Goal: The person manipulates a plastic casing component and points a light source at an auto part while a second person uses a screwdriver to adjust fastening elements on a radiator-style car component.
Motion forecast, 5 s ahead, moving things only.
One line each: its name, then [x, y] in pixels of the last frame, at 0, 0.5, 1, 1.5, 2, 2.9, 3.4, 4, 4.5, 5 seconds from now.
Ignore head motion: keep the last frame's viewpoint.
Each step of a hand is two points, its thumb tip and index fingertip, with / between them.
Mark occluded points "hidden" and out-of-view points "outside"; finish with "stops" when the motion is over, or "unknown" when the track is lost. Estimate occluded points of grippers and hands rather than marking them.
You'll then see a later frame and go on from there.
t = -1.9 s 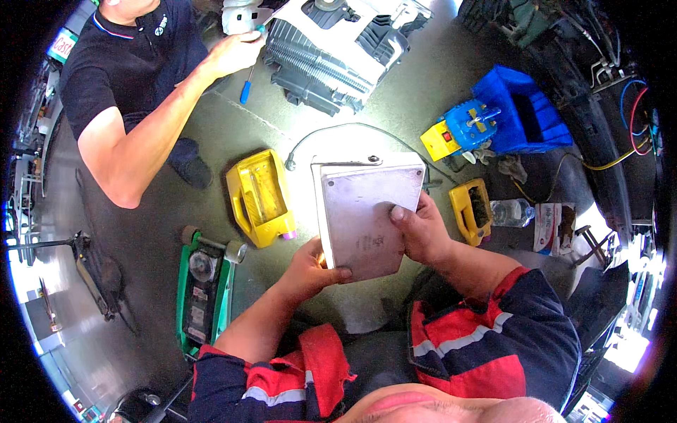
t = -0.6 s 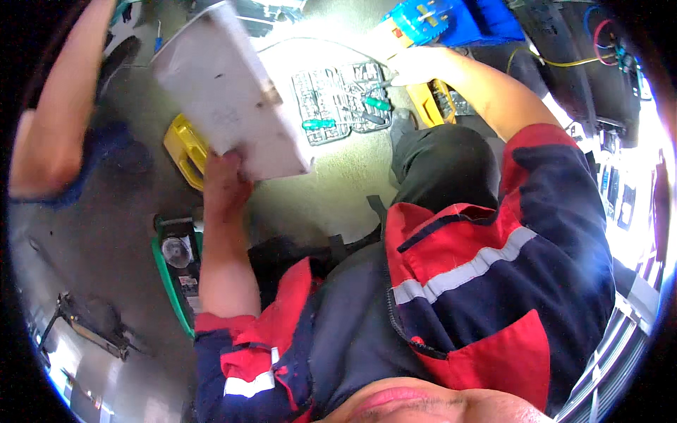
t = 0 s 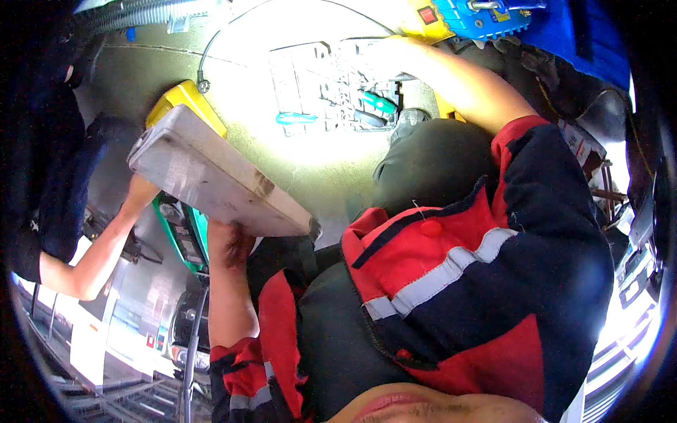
white rectangular LED work light: [220, 178] [219, 201] [214, 191] [209, 189] [237, 191] [264, 196] [211, 204] [210, 198] [213, 199] [214, 202]
black-handled socket driver: [362, 117] [362, 117] [362, 117] hidden hidden [301, 184] [239, 179] [237, 168] [234, 165] [231, 165]
small dark screwdriver bit socket: hidden hidden hidden hidden hidden hidden [232, 135] [225, 127] [220, 128] [211, 131]
left hand: [226, 205]/[233, 181] [237, 222]/[241, 194] [231, 218]/[239, 195] [220, 228]/[237, 193] [225, 232]/[244, 194] [225, 199]/[229, 180] [136, 7]/outside [216, 220]/[239, 213] [220, 226]/[248, 209] [221, 220]/[252, 205]
right hand: [377, 79]/[380, 77] [377, 82]/[377, 79] [390, 82]/[390, 79] [336, 127]/[339, 123] [286, 161]/[273, 167] [305, 167]/[306, 159] [257, 149]/[253, 163] [236, 153]/[241, 163] stops

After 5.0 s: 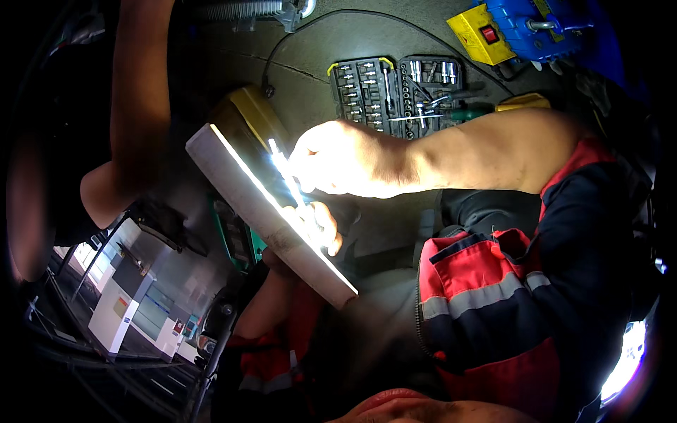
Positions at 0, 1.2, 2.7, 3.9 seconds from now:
white rectangular LED work light: [271, 215] [265, 198] [278, 169] [277, 168]
black-handled socket driver: [292, 185] [297, 187] [305, 144] hidden
small dark screwdriver bit socket: [273, 146] [294, 138] [304, 130] hidden
left hand: [276, 233]/[308, 222] [257, 234]/[293, 214] [270, 223]/[292, 174] [252, 223]/[289, 180]
right hand: [301, 170]/[303, 182] [305, 178]/[319, 172] [320, 163]/[314, 161] [341, 171]/[334, 162]

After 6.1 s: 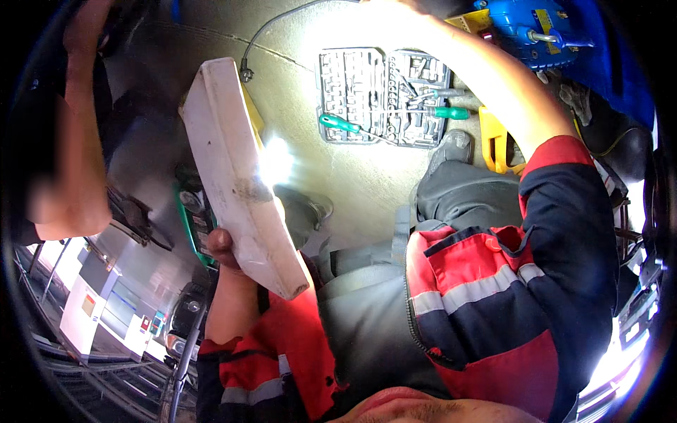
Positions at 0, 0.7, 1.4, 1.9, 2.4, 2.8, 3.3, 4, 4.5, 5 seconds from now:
white rectangular LED work light: [241, 180] [252, 171] [226, 177] [212, 164] [202, 159] [169, 156] [135, 179] [157, 160] [148, 82] hidden
left hand: [216, 239]/[254, 181] [227, 236]/[255, 179] [196, 238]/[200, 186] [180, 219]/[193, 169] [175, 217]/[188, 166] [151, 216]/[173, 160] [128, 227]/[149, 172] [154, 226]/[166, 163] [180, 163]/[168, 106] outside
right hand: [351, 19]/[343, 20] [352, 97]/[347, 86] [362, 90]/[361, 89] [366, 88]/[367, 82] [337, 87]/[336, 80] [274, 73]/[271, 69] [128, 138]/[121, 132] [146, 144]/[146, 143] [166, 95]/[181, 44] unknown

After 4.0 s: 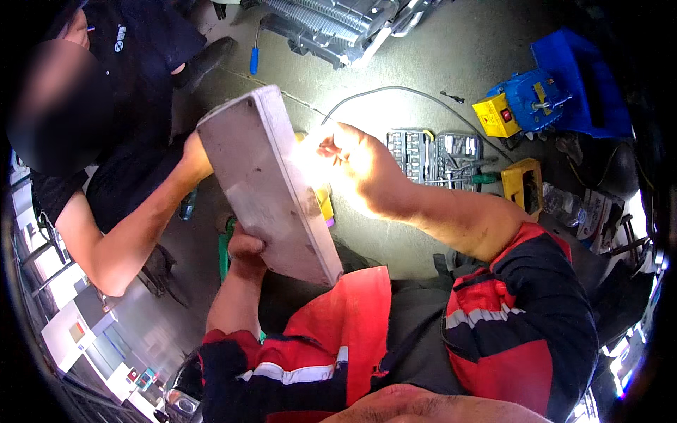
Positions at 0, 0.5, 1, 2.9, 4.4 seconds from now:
white rectangular LED work light: [270, 185] [333, 101] [512, 35] [510, 67] [412, 27]
black-handled socket driver: hidden hidden [341, 43] [333, 28] [345, 28]
left hand: [253, 248]/[272, 193] [331, 181]/[322, 133] [347, 52]/[337, 34] [330, 29]/[331, 24] [340, 50]/[339, 45]
right hand: [315, 152]/[305, 153] [396, 114]/[370, 88] [556, 45]/[534, 23] [569, 70]/[534, 37] outside

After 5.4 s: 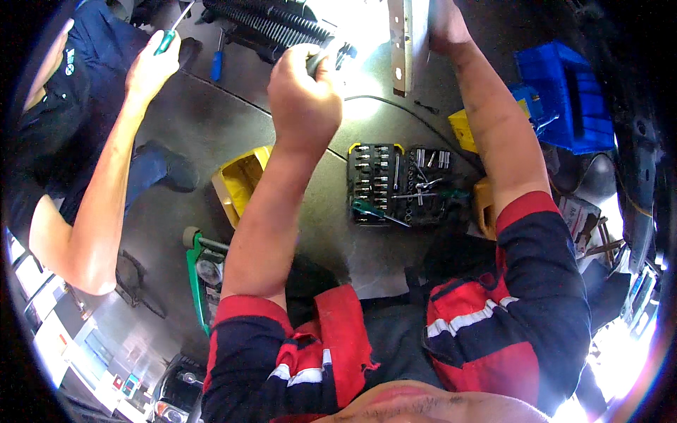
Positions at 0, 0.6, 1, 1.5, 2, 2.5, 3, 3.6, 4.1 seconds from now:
white rectangular LED work light: [410, 42] [410, 43] [411, 120] [398, 109] [409, 111] [404, 109] stops
black-handled socket driver: [320, 58] [313, 37] [310, 38] [307, 38] [301, 42] [327, 36] [238, 148] [257, 235] hidden
left hand: [324, 56]/[318, 52] [292, 34]/[295, 40] [280, 38]/[292, 51] [289, 44]/[290, 51] [277, 43]/[285, 52] [304, 30]/[313, 47] [228, 162]/[236, 157] [263, 217]/[267, 224] [277, 231]/[273, 230]
right hand: outside outside [408, 131]/[406, 113] [401, 126]/[400, 120] [382, 125]/[380, 107] outside [299, 98]/[286, 86] [276, 207]/[272, 200] [388, 179]/[391, 170]

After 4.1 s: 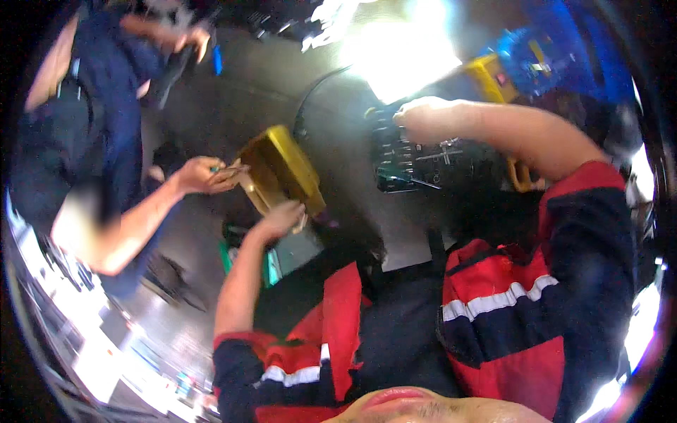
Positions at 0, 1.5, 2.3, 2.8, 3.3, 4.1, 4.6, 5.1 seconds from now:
black-handled socket driver: hidden [420, 18] [413, 8] outside outside [415, 3] [426, 9] outside
left hand: [304, 207]/[301, 207] [358, 9]/outside [282, 10]/outside [291, 4]/outside outside outside outside outside
right hand: [410, 138]/[413, 129] [427, 27]/[416, 23] [421, 16]/[415, 14] [409, 1]/[403, 1] [404, 1]/[400, 2] [421, 11]/[421, 15] [422, 16]/[423, 22] [382, 8]/[372, 8]

